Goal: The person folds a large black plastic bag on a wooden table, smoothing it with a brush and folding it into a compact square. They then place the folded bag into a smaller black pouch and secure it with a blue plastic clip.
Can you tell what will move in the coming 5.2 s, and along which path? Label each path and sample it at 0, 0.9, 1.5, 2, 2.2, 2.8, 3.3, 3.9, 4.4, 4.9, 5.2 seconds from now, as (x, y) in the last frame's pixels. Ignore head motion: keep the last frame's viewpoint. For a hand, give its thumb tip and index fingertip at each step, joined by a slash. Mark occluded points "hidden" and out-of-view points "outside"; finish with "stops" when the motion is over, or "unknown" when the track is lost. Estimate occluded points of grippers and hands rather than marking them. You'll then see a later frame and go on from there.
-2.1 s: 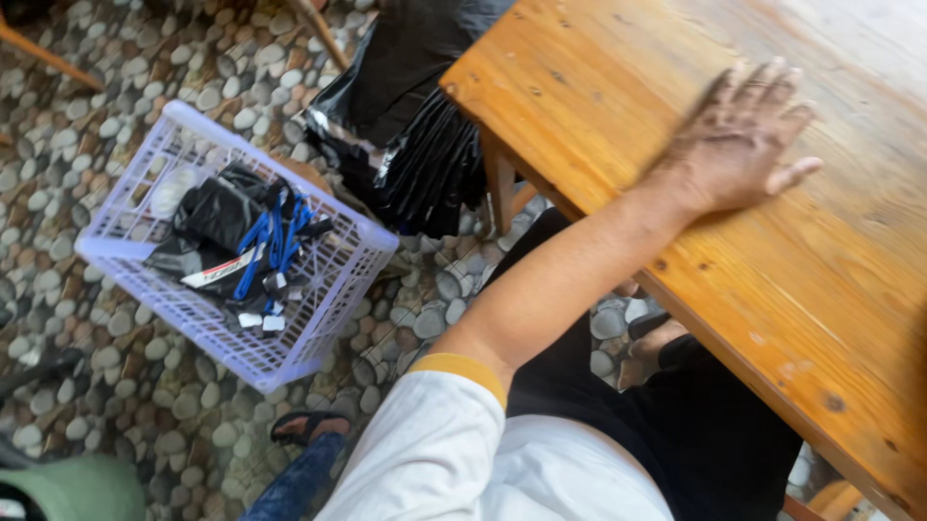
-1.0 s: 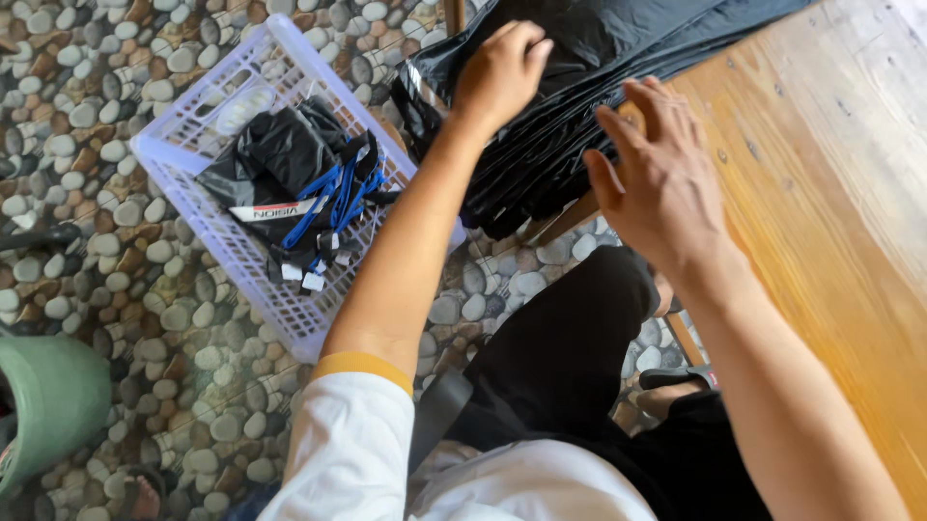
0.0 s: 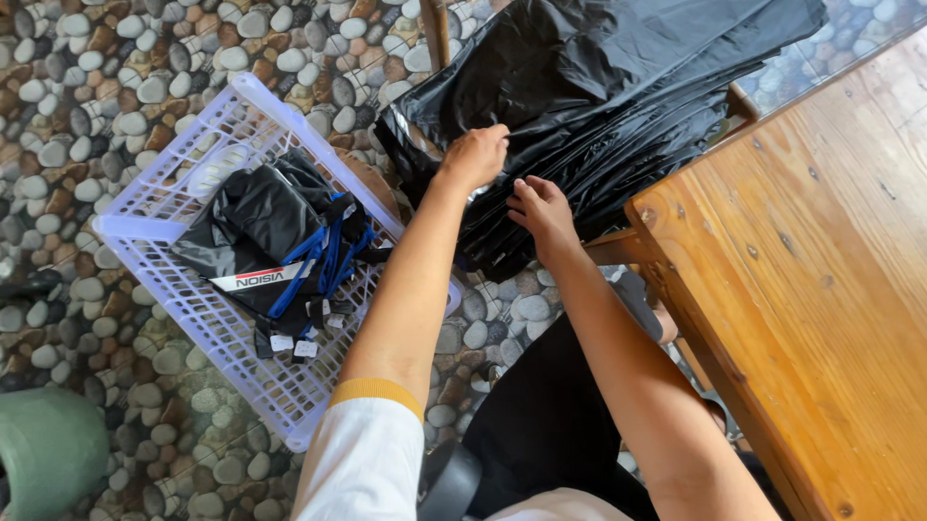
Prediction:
large black plastic bag with silver stripe: (601, 51) (607, 64) (622, 73) (621, 86) (621, 87) (620, 108) (571, 122) (444, 202) (516, 284) hidden outside
left hand: (503, 142)/(509, 139) (404, 125)/(401, 158) (444, 117)/(399, 149) (435, 131)/(415, 138) (448, 120)/(426, 134) (365, 107)/(422, 114) (431, 193)/(419, 175) (323, 249)/(318, 234) (296, 205)/(292, 226) (600, 134)/(596, 89) (866, 206)/(829, 191)
right hand: (517, 179)/(528, 179) (522, 135)/(526, 144) (565, 182)/(572, 190) (558, 184)/(584, 209) (557, 177)/(581, 211) (552, 163)/(546, 174) (502, 180)/(497, 192) (521, 168)/(542, 173) (605, 56)/(589, 48) outside outside

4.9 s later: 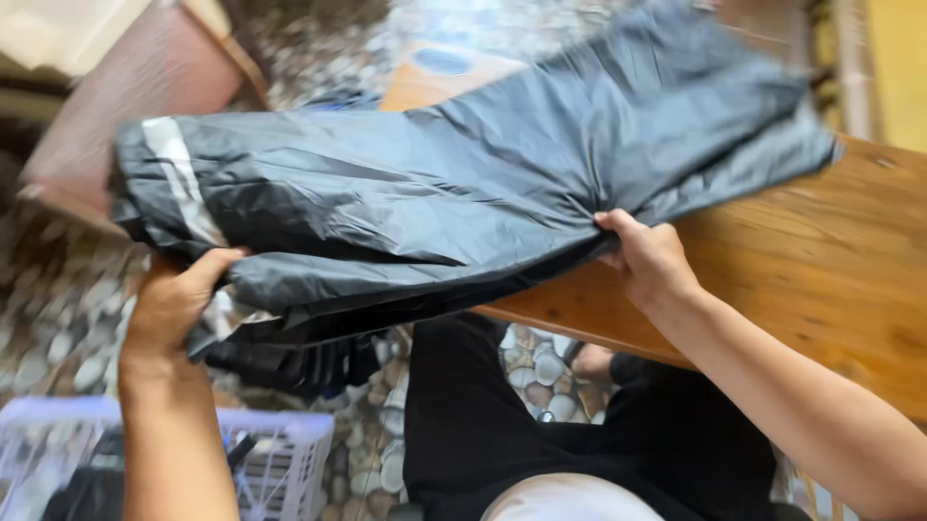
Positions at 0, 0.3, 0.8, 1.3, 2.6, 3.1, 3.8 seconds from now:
large black plastic bag with silver stripe: (471, 195) (637, 197) (733, 225) (775, 216) (741, 210) (770, 224) (756, 226)
feather duster with orange handle: hidden outside outside outside outside (809, 250) outside
left hand: (238, 250)/(223, 231) (417, 177)/(400, 183) (508, 145)/(463, 105) (535, 145)/(509, 86) (562, 202)/(561, 171) (570, 200)/(562, 175) (546, 140)/(480, 109)
right hand: (598, 214)/(604, 218) (739, 279)/(724, 284) outside outside outside (855, 380)/(841, 329) outside

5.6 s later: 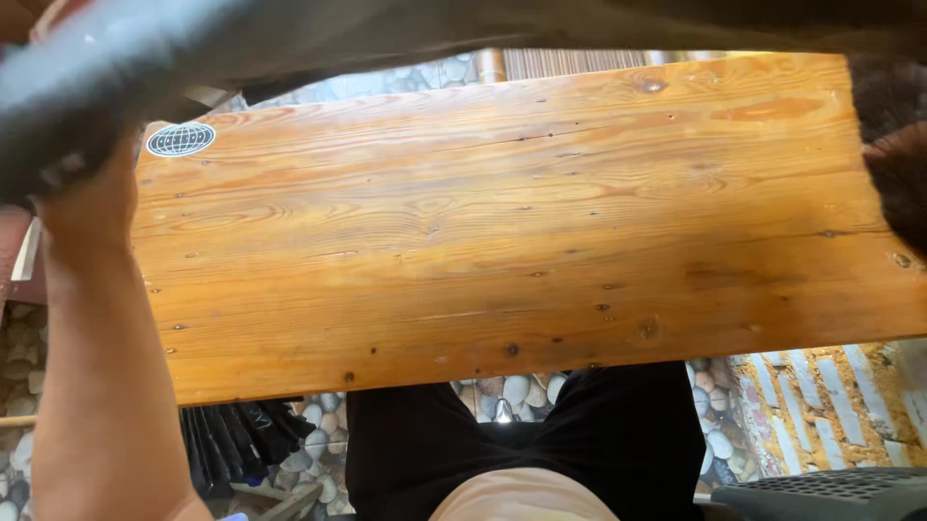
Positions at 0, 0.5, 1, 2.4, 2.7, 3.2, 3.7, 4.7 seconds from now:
large black plastic bag with silver stripe: (463, 26) (565, 204) stops
feather duster with orange handle: (898, 166) (898, 166) hidden (771, 194) (827, 191) (829, 202) (445, 285) outside
left hand: (125, 100)/(116, 62) (225, 244)/(264, 188) (301, 238)/(269, 187) (302, 247)/(295, 214) (300, 247)/(294, 214) (299, 247)/(293, 214) (299, 245)/(292, 211) (296, 206)/(254, 218)

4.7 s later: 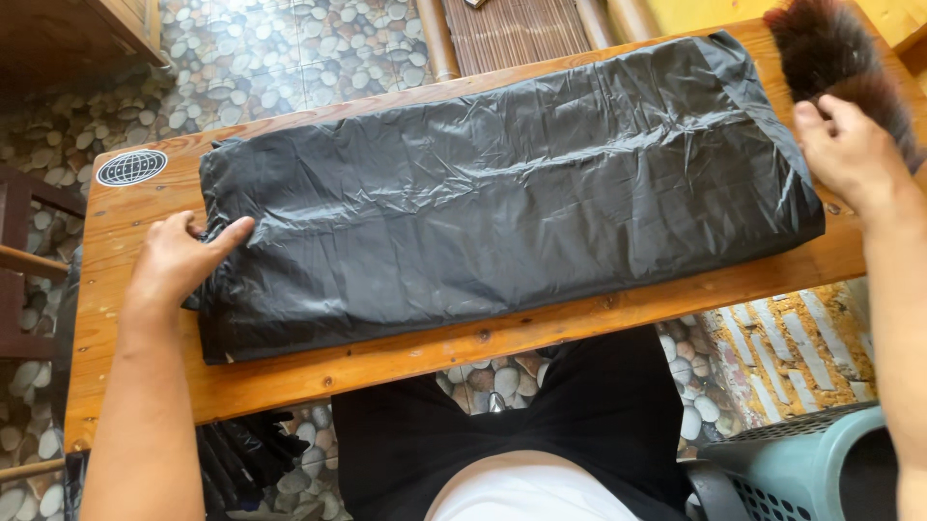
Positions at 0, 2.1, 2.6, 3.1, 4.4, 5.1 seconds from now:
large black plastic bag with silver stripe: (514, 200) (484, 176) (486, 168) (494, 233) (506, 171) (478, 168)
feather duster with orange handle: (862, 94) hidden (808, 109) stops
left hand: (251, 227)/(210, 243) (228, 199)/(214, 175) (164, 292)/(118, 235) (241, 339)/(247, 289) (238, 208)/(199, 214) (368, 209)/(346, 163)

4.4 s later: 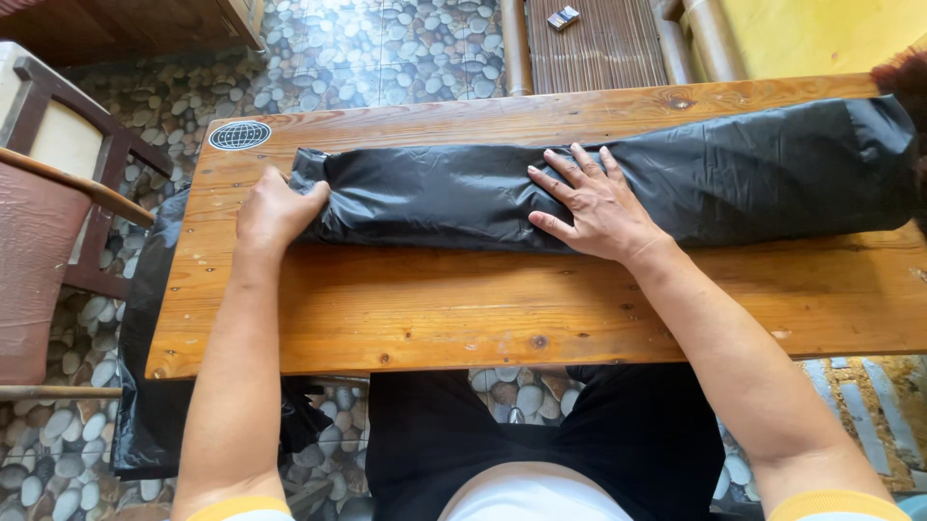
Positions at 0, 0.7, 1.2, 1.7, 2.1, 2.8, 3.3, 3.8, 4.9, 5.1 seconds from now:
large black plastic bag with silver stripe: (601, 188) (568, 186) stops
left hand: (328, 187)/(290, 188) (448, 206)/(433, 160) (444, 198)/(427, 157) (395, 184)/(365, 151) (389, 179)/(366, 151) stops
right hand: (530, 217)/(530, 172) (589, 197)/(591, 158) (727, 161)/(747, 128) (736, 163)/(751, 133) (738, 160)/(753, 133) (744, 160)/(757, 132) (755, 160)/(762, 138) (437, 209)/(452, 166) (743, 158)/(765, 131) (735, 154)/(757, 129)

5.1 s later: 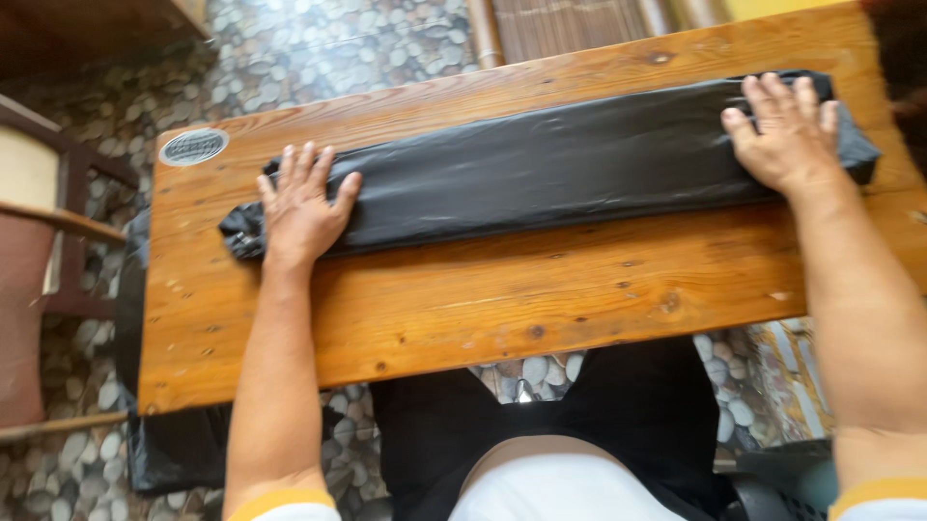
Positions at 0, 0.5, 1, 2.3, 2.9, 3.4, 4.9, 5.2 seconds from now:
large black plastic bag with silver stripe: (550, 166) (550, 166) (550, 166) (549, 172) (557, 169) (577, 169) (590, 164) (594, 164)
left hand: (357, 179)/(332, 152) (365, 173)/(342, 147) (342, 168)/(322, 130) (354, 209)/(317, 190) (363, 223)/(348, 161) (375, 218)/(389, 173) (395, 205)/(358, 190) (390, 198)/(370, 181)
right hand: (727, 113)/(748, 82) (407, 196)/(399, 153) (361, 205)/(355, 164) (362, 205)/(357, 164) (364, 213)/(391, 154) (434, 122)/(427, 87) (393, 176)/(399, 139) (405, 167)/(407, 133)

